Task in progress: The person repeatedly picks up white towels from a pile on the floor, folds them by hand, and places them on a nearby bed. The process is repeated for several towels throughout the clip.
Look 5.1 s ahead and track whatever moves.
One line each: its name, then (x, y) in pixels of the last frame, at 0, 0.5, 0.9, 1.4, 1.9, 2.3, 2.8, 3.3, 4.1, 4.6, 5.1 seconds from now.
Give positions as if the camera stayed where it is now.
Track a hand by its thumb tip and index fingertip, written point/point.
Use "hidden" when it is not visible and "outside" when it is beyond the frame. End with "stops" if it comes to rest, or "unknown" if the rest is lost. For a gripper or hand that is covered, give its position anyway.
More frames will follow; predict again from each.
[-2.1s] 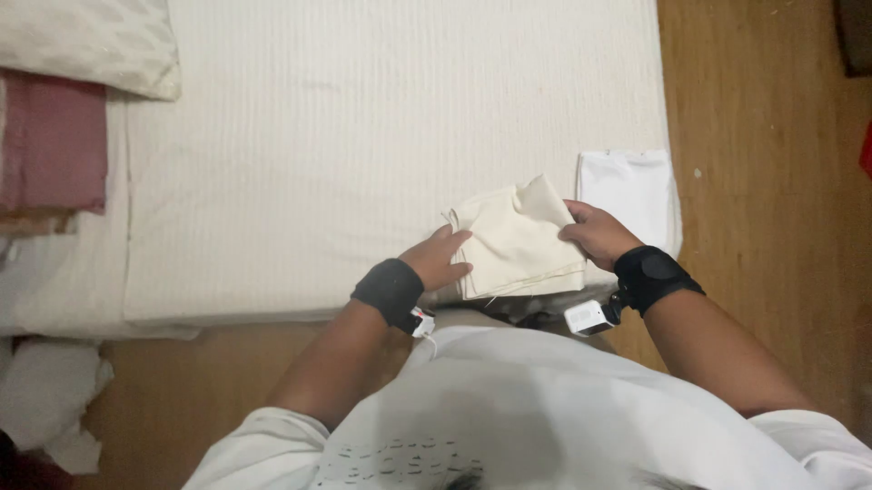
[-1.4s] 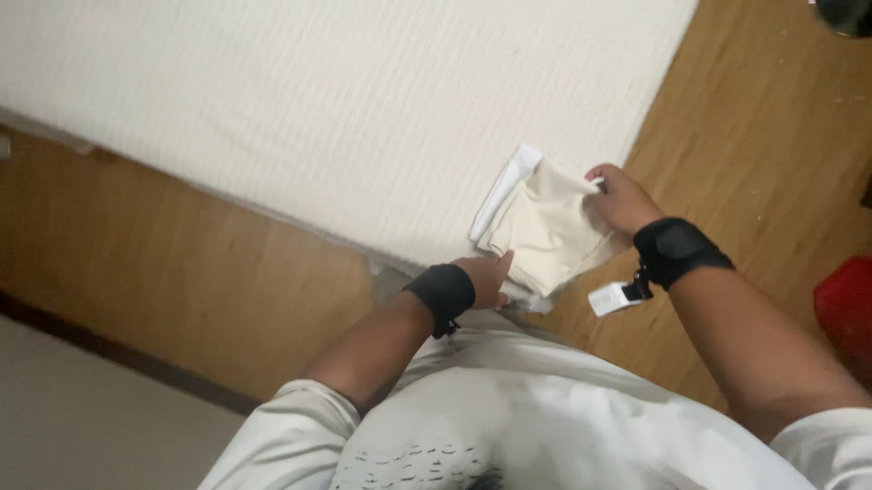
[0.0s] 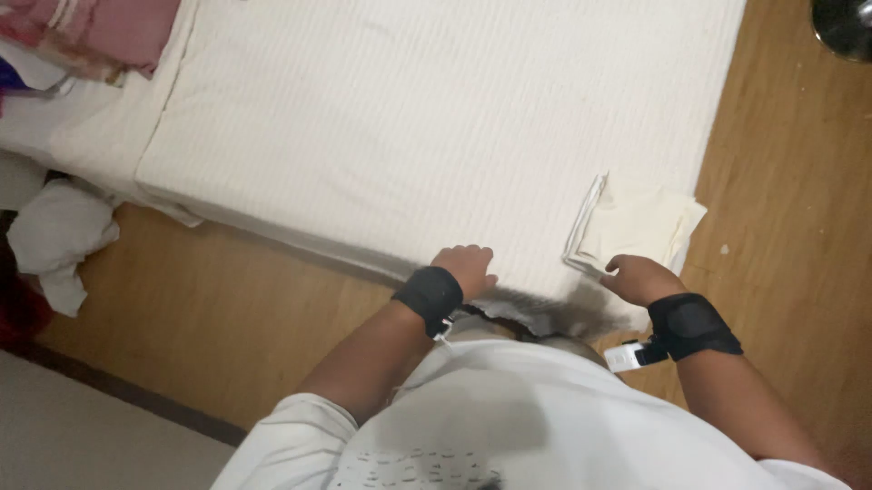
left hand: (494, 276)/(482, 263) (411, 310)/(397, 297) (372, 325)/(358, 315) (237, 351)/(232, 343) (107, 356)/(109, 362) (56, 339)/(64, 344) (9, 326)/(24, 331) outside outside outside outside
right hand: (602, 278)/(612, 269) (566, 305)/(573, 282) (538, 310)/(547, 294) (409, 283)/(422, 265) (251, 241)/(272, 225) (165, 166)/(180, 166) outside outside outside unknown

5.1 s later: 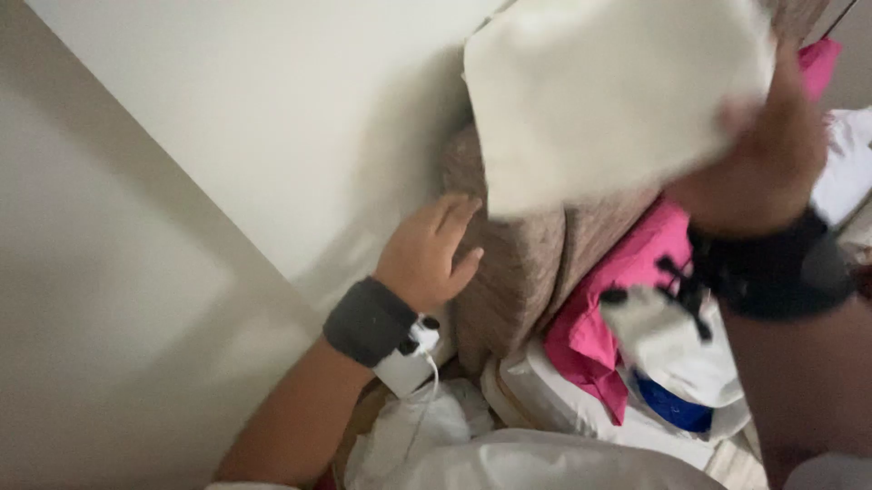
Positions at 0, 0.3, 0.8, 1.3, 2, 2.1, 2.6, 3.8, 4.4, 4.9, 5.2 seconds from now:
white folded towel: (613, 102) (594, 164) (568, 206) (559, 256) (572, 384) (582, 398) outside outside outside hidden hidden
left hand: (477, 255)/(473, 200) (479, 261)/(467, 190) (477, 259)/(443, 189) (457, 278)/(440, 217) (500, 322)/(513, 302) (517, 332)/(532, 298) (611, 422)/(631, 400) outside outside unknown
right hand: (720, 102)/(695, 35) (661, 259)/(652, 222) (610, 271)/(605, 250) (648, 294)/(635, 280) (664, 393)/(660, 388) (684, 418)/(678, 409) outside outside unknown

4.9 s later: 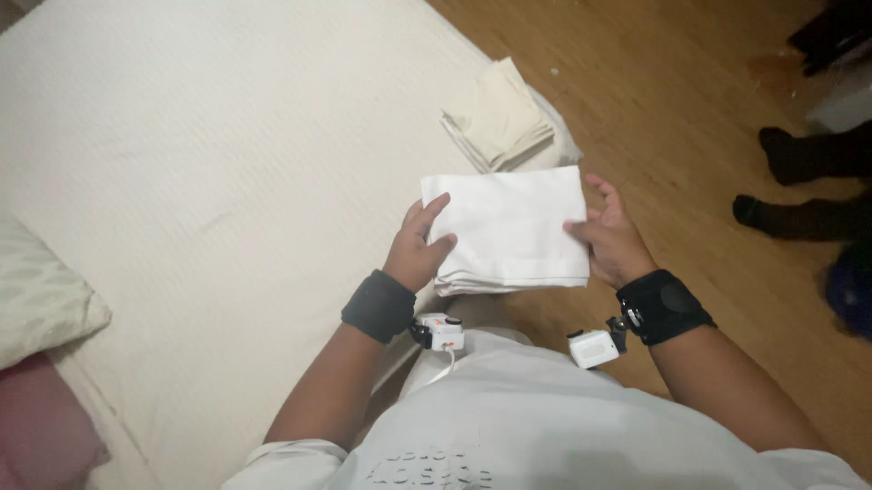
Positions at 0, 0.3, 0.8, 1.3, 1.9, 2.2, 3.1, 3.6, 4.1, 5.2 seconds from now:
white folded towel: (508, 229) (517, 186) (520, 103) (517, 104) (498, 106) (498, 106) hidden hidden hidden hidden
left hand: (450, 241)/(448, 199) (472, 178)/(468, 135) (483, 58)/(503, 31) (506, 37)/(509, 43) (497, 129)/(497, 136) (497, 196)/(495, 221) outside outside outside outside
right hand: (570, 228)/(584, 181) (574, 169)/(562, 134) (564, 110)/(545, 97) (552, 124)/(524, 112) (550, 112)/(555, 114) (548, 139)/(549, 131) (309, 458)/(304, 434) outside outside outside

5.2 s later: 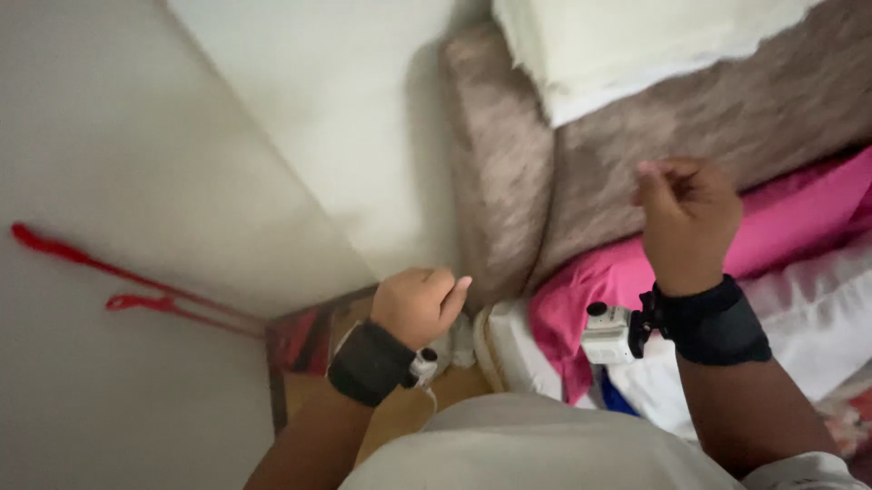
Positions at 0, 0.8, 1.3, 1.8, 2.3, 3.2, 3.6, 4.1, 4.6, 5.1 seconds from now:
cream folded towel: (640, 38) (612, 35) (585, 69) (569, 126) (636, 264) (638, 302) (717, 451) outside outside outside
left hand: (464, 285)/(442, 295) (452, 264)/(442, 254) (454, 250)/(433, 222) (480, 246)/(439, 172) (494, 290)/(514, 265) (545, 283)/(549, 269) (628, 396)/(638, 380) outside outside unknown
right hand: (645, 174)/(653, 173) (704, 66)/(686, 76) (605, 161)/(608, 144) (612, 220)/(645, 153) (651, 232)/(654, 201) (740, 321)/(760, 283) outside outside outside outside

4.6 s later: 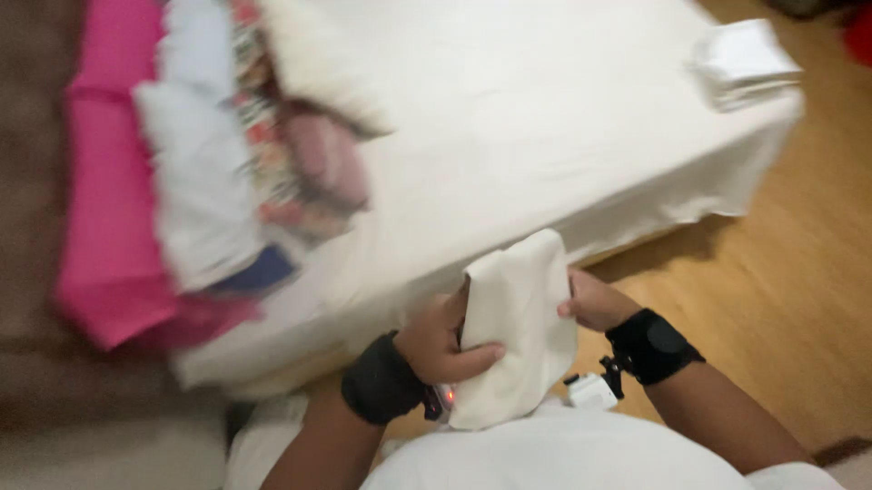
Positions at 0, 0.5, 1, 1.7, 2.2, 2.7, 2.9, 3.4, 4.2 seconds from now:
cream folded towel: (515, 327) (663, 312) (721, 200) (760, 113) (756, 72) (738, 58) (738, 58) (738, 58) hidden
left hand: (494, 353)/(505, 279) (699, 287)/(728, 232) (741, 147)/(748, 84) (772, 40)/(783, 13) outside outside/(721, 16) (655, 28)/(677, 38) (556, 165)/(570, 141) (431, 286)/(452, 281)
right hand: (561, 310)/(525, 271) (741, 283)/(690, 248) (802, 165)/(781, 153) (843, 94)/(822, 92) (785, 91)/(773, 103) (788, 38)/(757, 54) (751, 22)/(714, 47) (643, 37)/(599, 98) (405, 133)/(454, 163)

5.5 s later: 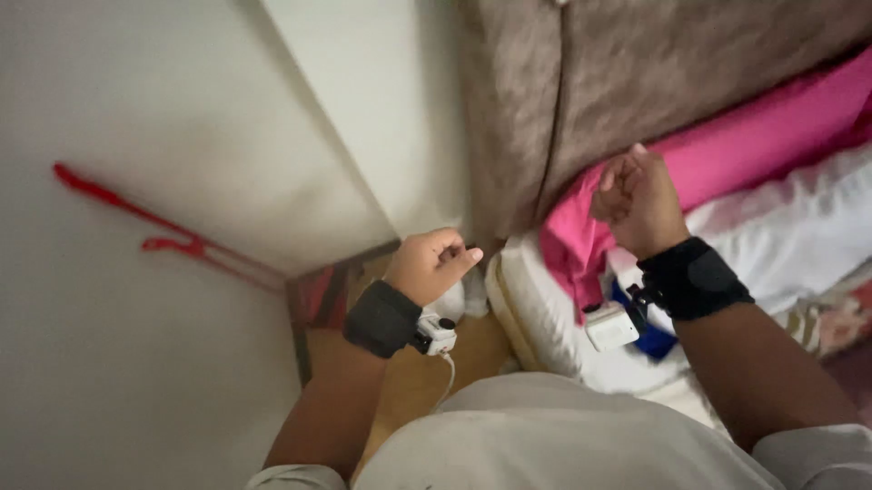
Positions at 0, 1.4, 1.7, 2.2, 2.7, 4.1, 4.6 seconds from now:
white folded towel: hidden (468, 26) (492, 90) (557, 265) (644, 447) outside outside
left hand: (478, 255)/(458, 259) (420, 99)/(457, 81) (453, 137)/(476, 123) (521, 239)/(552, 231) (631, 370)/(653, 390) outside outside
right hand: (637, 146)/(615, 183) (491, 126)/(451, 100) (542, 138)/(577, 83) (592, 290)/(604, 263) outside outside unknown

